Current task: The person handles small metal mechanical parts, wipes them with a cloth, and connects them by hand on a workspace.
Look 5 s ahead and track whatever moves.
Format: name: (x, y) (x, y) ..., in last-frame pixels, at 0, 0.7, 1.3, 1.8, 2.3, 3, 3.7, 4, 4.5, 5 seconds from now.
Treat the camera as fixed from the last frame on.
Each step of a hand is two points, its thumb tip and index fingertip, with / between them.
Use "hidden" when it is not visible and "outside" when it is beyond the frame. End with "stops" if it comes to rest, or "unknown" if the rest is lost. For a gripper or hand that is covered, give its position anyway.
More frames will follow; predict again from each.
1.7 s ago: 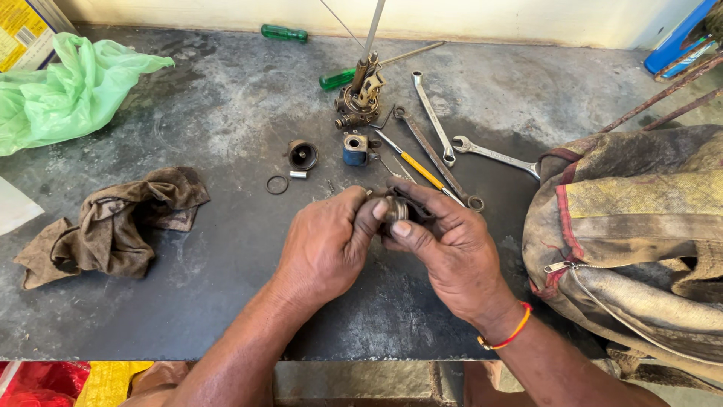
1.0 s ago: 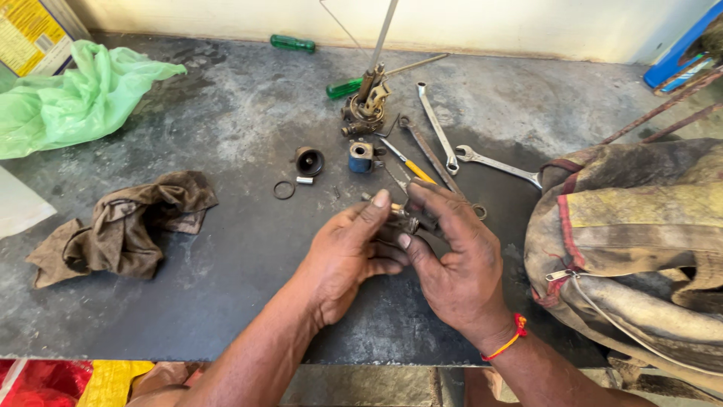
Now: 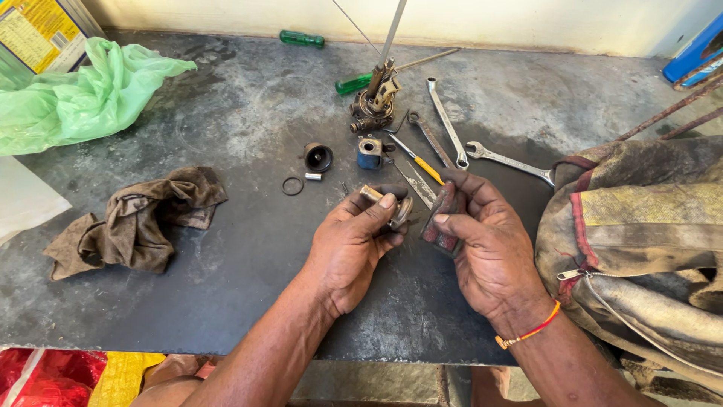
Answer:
brass flanged valve stem: (392, 208) (383, 201) (393, 203) (375, 195) (378, 199) (388, 214) (378, 209) stops
folded dark reddish emery cloth: (444, 219) (440, 223) (419, 192) (405, 206) (404, 211) (447, 206) (412, 216) (405, 216) (403, 217) (401, 225)
left hand: (388, 195)/(397, 192) (373, 190)/(394, 184) (387, 197)/(410, 196) (370, 189)/(386, 180) (366, 189)/(392, 177) (351, 183)/(389, 199) (352, 189)/(380, 205) (345, 185)/(375, 202) (347, 186)/(376, 199) (354, 183)/(383, 202)
right hand: (442, 220)/(442, 180) (441, 215)/(438, 191) (411, 192)/(414, 193) (403, 198)/(407, 200) (399, 201)/(406, 202) (435, 184)/(434, 188) (390, 200)/(395, 201) (394, 211)/(395, 217) (395, 207)/(395, 209) (395, 208)/(396, 208)

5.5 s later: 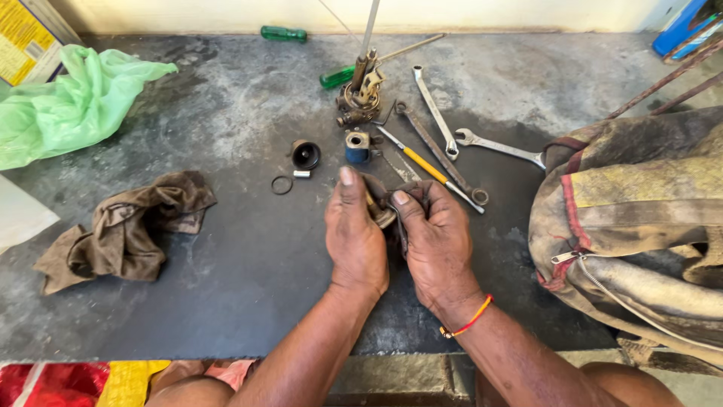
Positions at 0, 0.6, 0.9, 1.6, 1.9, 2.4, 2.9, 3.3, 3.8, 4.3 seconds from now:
brass flanged valve stem: (380, 210) (373, 207) (362, 203) (367, 196) (377, 206) (368, 203) (382, 210) (375, 201) (375, 203) (380, 208)
folded dark reddish emery cloth: (409, 207) (404, 213) (389, 216) (395, 202) (406, 206) (400, 210) (415, 203) (393, 218) (398, 215) (416, 202)
right hand: (397, 198)/(395, 202) (400, 195)/(400, 198) (389, 191)/(391, 195) (381, 201)/(382, 207) (392, 195)/(392, 198) (388, 198)/(393, 201) (405, 195)/(405, 198) (389, 199)/(395, 200) (391, 194)/(395, 200) (395, 192)/(399, 197)

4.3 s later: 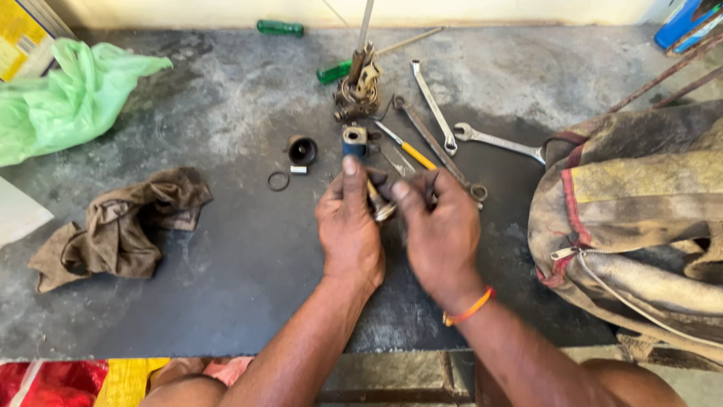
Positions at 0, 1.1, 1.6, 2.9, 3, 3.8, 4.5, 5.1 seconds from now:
brass flanged valve stem: (378, 203) (363, 196) (361, 192) (370, 200) (369, 202) (378, 201) (384, 229) (380, 228)
folded dark reddish emery cloth: (415, 198) (387, 209) (385, 206) (404, 208) (406, 201) (446, 201) (416, 228) (422, 222)
left hand: (349, 165)/(377, 184) (331, 170)/(358, 180) (332, 169)/(362, 184) (328, 163)/(361, 180) (332, 166)/(363, 184) (335, 152)/(387, 170) (364, 166)/(377, 175) (387, 252)/(369, 205)
right hand: (394, 188)/(397, 193) (380, 192)/(388, 194) (372, 192)/(383, 193) (401, 184)/(403, 190) (390, 188)/(397, 192) (449, 171)/(443, 173) (402, 219)/(400, 212) (411, 208)/(408, 205)

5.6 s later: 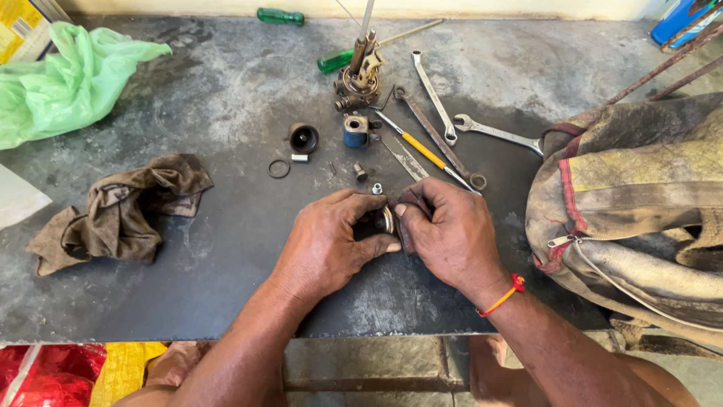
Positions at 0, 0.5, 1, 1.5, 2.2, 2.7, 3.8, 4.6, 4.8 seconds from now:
brass flanged valve stem: (386, 219) (387, 215) (387, 215) (391, 216) (388, 215) (401, 217) (400, 232) (407, 223) (407, 226)
folded dark reddish emery cloth: (409, 213) (408, 208) (408, 211) (403, 198) (397, 188) (432, 209) (412, 207) (443, 191) (440, 202)
left hand: (393, 248)/(385, 203) (391, 241)/(385, 198) (391, 239)/(378, 206) (395, 236)/(381, 204) (394, 240)/(385, 203) (399, 240)/(392, 201) (404, 248)/(403, 208) (405, 248)/(400, 213) (405, 249)/(397, 207)
right hand: (402, 207)/(403, 211) (402, 205)/(411, 200) (399, 201)/(413, 202) (399, 202)/(409, 201) (397, 192)/(407, 187) (432, 191)/(432, 202) (410, 202)/(419, 200) (442, 173)/(446, 176) (440, 189)/(436, 193)

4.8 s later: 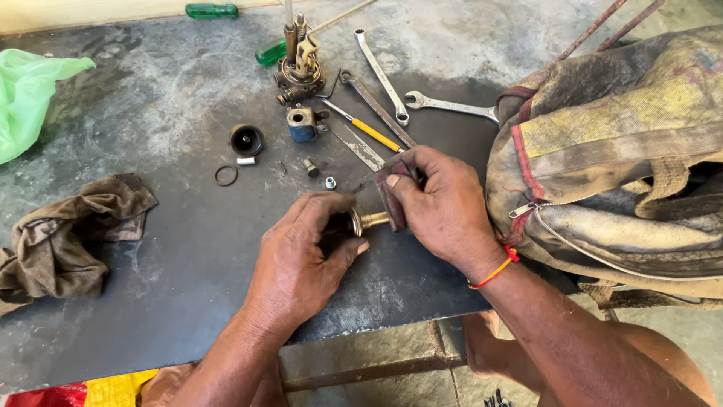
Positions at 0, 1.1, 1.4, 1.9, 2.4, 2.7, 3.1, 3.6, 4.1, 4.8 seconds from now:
folded dark reddish emery cloth: (394, 191) (362, 189) (358, 182) (397, 193) (364, 192) (363, 190) (361, 191) (413, 171) (422, 184) (393, 205)
left hand: (362, 246)/(349, 204) (360, 243)/(348, 201) (358, 238)/(352, 199) (362, 244)/(344, 199) (368, 253)/(357, 217) (367, 254)/(354, 227) (363, 251)/(357, 218) (366, 255)/(351, 210) (365, 248)/(347, 207) (360, 246)/(340, 204)
right hand: (392, 178)/(390, 182) (363, 193)/(372, 186) (360, 182)/(369, 176) (395, 182)/(389, 186) (364, 195)/(368, 190) (362, 197)/(369, 191) (364, 189)/(374, 180) (403, 154)/(403, 156) (417, 165)/(409, 166) (388, 197)/(391, 189)

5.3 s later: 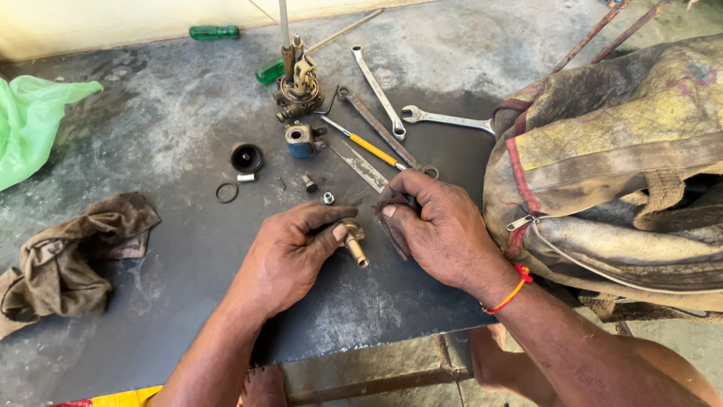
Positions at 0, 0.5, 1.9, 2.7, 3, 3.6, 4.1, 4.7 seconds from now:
brass flanged valve stem: (352, 240) (348, 225) (346, 212) stops
folded dark reddish emery cloth: (391, 219) (384, 216) (378, 202) (365, 206) (360, 197) (362, 194) (365, 194) (370, 217)
left hand: (348, 230)/(352, 211) (335, 217)/(342, 203) (345, 234)/(338, 208) (345, 232)/(337, 208) (346, 228)/(335, 205) stops
right hand: (386, 209)/(387, 208) (379, 214)/(382, 204) (368, 212)/(366, 207) (355, 213)/(362, 208) (355, 201)/(363, 197) (351, 206)/(357, 200) (355, 208)/(355, 200) (356, 213)/(365, 208)

